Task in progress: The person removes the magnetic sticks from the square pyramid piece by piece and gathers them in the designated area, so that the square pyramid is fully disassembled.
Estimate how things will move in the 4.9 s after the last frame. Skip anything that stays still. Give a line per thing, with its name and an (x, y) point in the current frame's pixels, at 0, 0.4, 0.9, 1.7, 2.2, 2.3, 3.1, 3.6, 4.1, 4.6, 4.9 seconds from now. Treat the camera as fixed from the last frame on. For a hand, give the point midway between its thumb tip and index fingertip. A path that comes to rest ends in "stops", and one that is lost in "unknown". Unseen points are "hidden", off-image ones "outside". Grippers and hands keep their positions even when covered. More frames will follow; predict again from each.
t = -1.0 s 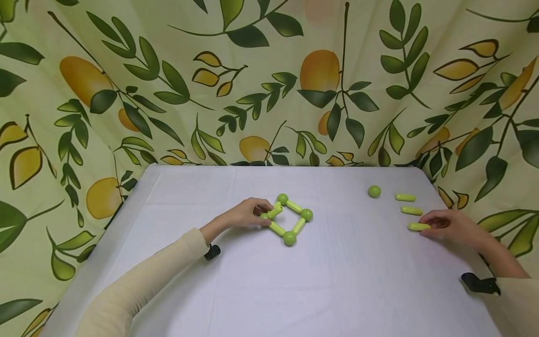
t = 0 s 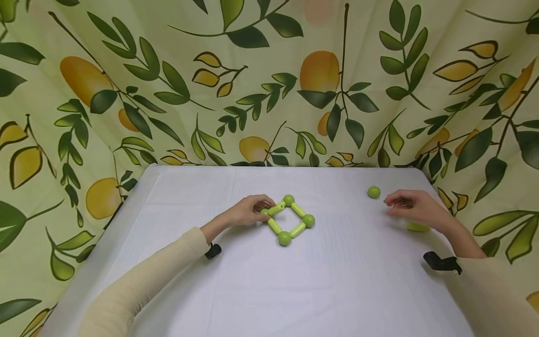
lime green magnetic stick: (276, 209) (276, 207) (277, 206) (280, 203) (281, 201) (281, 201) (282, 200) (291, 186) (341, 196) (399, 222) (421, 238)
green magnetic ball: (264, 213) (265, 211) (267, 207) stops
right hand: (392, 209) (353, 201) (317, 201) (284, 206) (284, 204) (285, 204) (286, 204) (296, 189) (348, 199) (409, 225) (433, 240)

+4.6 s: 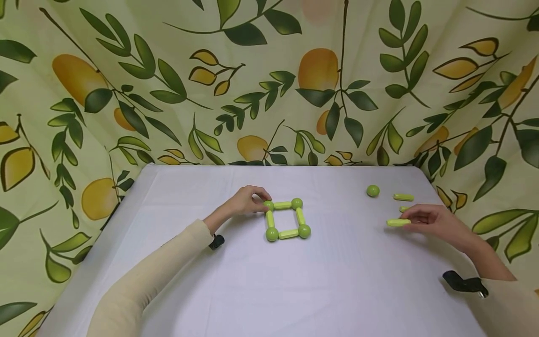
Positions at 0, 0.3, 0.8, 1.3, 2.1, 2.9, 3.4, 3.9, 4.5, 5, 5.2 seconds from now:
lime green magnetic stick: (398, 222) (420, 237) (425, 243) stops
left hand: (271, 207) (271, 207) (271, 207) (271, 207) (275, 205) (283, 206) (283, 204) stops
right hand: (408, 224) (432, 239) (437, 245) (437, 233) (340, 207) (303, 204) (292, 207) (284, 207) stops

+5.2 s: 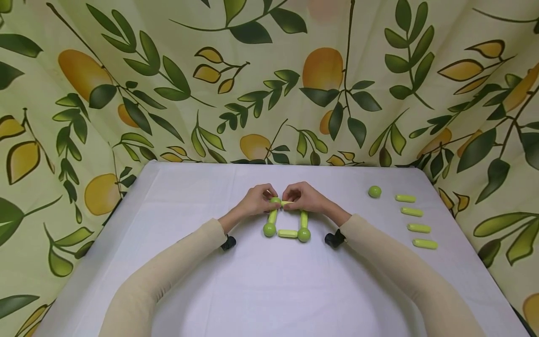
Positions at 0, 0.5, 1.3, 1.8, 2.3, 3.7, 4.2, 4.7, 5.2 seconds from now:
green magnetic stick-and-ball structure: (288, 219) (289, 219) (289, 220) (289, 219) (289, 219) (289, 221) (288, 222) (294, 231) (294, 230)
lime green magnetic stick: (287, 203) (288, 203) (289, 200) (290, 197) (292, 200) (291, 200) (290, 200) (298, 193) (333, 195)
right hand: (287, 205) (286, 205) (286, 203) (287, 199) (295, 203) (293, 204) (292, 203) (300, 198) (337, 200)

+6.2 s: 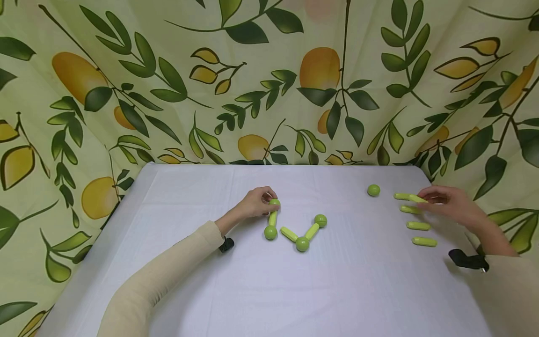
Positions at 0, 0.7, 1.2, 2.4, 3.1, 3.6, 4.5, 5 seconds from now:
lime green magnetic stick: (418, 199) (431, 202) (430, 206) stops
right hand: (424, 203) (436, 205) (436, 208) (432, 199) (361, 197) (327, 218) (314, 217) (311, 214)

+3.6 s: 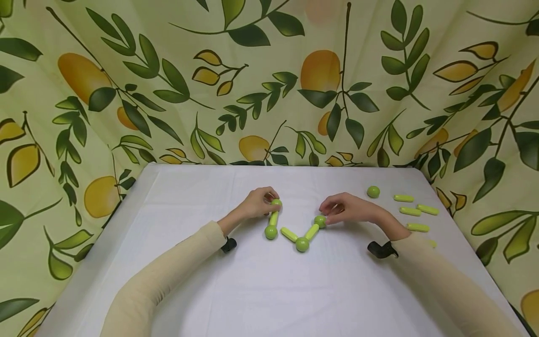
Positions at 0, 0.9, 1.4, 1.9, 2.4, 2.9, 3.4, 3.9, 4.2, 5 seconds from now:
green magnetic ball: (276, 203) (276, 204) (278, 205) (278, 205) (280, 206) (281, 207) (286, 206) (288, 208) (289, 207) (324, 188)
left hand: (282, 206) (282, 206) (283, 207) (284, 208) (285, 207) (283, 212) (284, 213) (283, 218) (284, 217) (279, 216)
right hand: (327, 218) (314, 217) (311, 215) (312, 215) (311, 215) (302, 208) (291, 207) (290, 210) (291, 210) (325, 189)

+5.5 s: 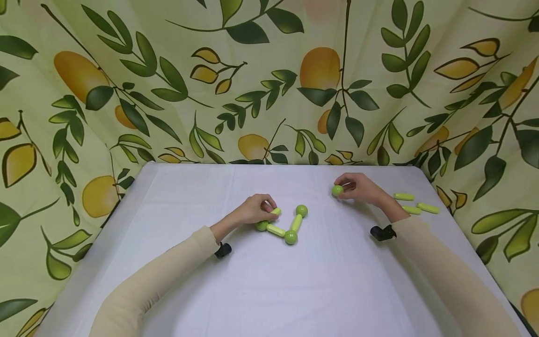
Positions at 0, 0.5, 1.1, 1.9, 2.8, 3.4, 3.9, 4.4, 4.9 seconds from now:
green magnetic stick-and-ball structure: (284, 227) (284, 227) (285, 226) (283, 225) (282, 229) (283, 230) (283, 235) (283, 242) (283, 245)
lime green magnetic stick: (274, 214) (274, 215) (276, 212) (281, 210) (286, 214) (287, 216) (290, 215) (298, 218) (307, 219)
left hand: (279, 215) (278, 217) (280, 214) (283, 210) (284, 212) (281, 212) (284, 216) (290, 220) (291, 221)
right hand: (341, 192) (338, 188) (305, 200) (306, 226) (296, 214) (293, 220) (296, 220) (303, 223) (312, 223)

